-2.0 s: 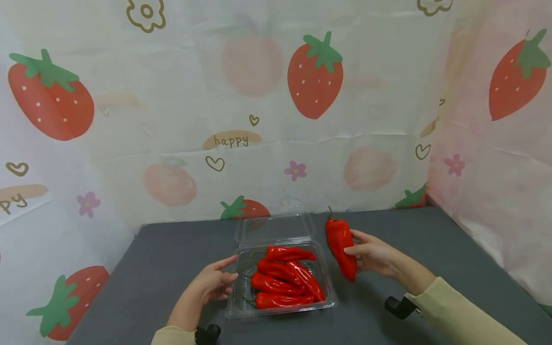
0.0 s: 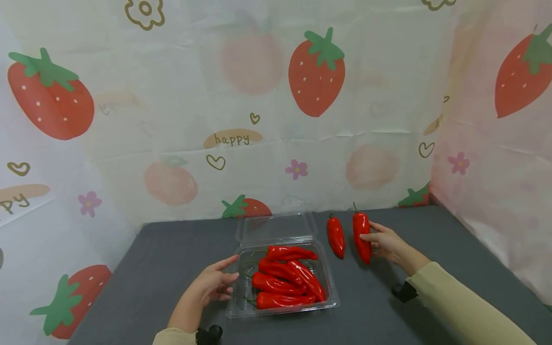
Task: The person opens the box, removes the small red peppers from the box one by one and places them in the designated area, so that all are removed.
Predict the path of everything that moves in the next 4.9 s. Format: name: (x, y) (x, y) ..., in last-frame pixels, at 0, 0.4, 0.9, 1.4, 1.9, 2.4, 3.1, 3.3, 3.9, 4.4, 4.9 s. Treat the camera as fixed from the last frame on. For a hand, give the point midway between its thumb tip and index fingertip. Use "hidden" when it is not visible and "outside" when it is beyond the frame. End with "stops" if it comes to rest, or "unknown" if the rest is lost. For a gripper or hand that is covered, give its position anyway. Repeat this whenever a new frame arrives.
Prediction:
right hand: (355, 224) (355, 224) (355, 223) (353, 224) (353, 225) (355, 225) (362, 227) (359, 227) (329, 228) (306, 231) (292, 237)

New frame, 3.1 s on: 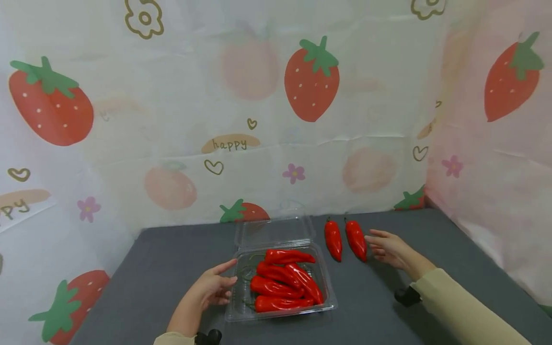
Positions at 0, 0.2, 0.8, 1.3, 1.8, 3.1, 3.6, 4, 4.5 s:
right hand: (358, 229) (355, 229) (326, 230) (303, 233) (289, 240) (282, 250) (282, 252) (284, 247) (294, 245)

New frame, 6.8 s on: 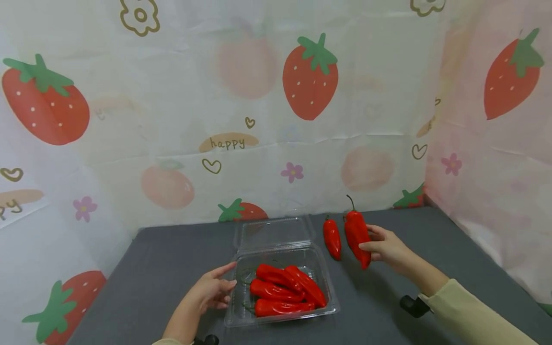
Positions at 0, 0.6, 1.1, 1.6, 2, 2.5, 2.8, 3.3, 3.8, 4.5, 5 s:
red pepper: (358, 238) (371, 236) (375, 237) (380, 238) stops
right hand: (351, 230) (363, 228) (368, 229) (372, 232) (372, 229) (372, 228) (372, 229) (373, 228) (374, 229) (383, 233) (381, 236)

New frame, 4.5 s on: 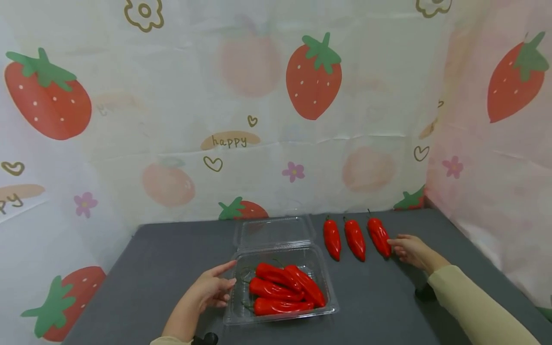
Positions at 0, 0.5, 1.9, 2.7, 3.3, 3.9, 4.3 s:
right hand: (383, 235) (381, 237) (334, 241) (302, 256) (293, 265) stops

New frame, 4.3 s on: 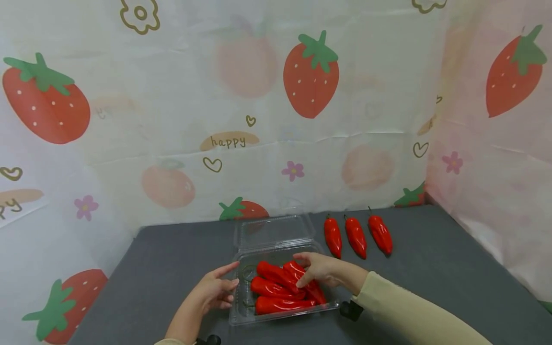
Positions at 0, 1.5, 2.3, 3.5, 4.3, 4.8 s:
red pepper: (307, 281) (304, 273) (316, 267) (344, 259) (362, 251) (376, 249)
right hand: (290, 266) (290, 254) (307, 244) (335, 237) (353, 231) (366, 229)

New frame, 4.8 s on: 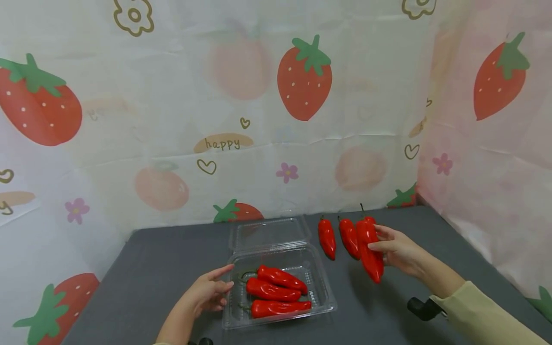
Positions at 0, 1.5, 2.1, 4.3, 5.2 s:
red pepper: (369, 249) (391, 241) (397, 235) hidden (397, 233)
right hand: (359, 230) (379, 224) (383, 219) unknown

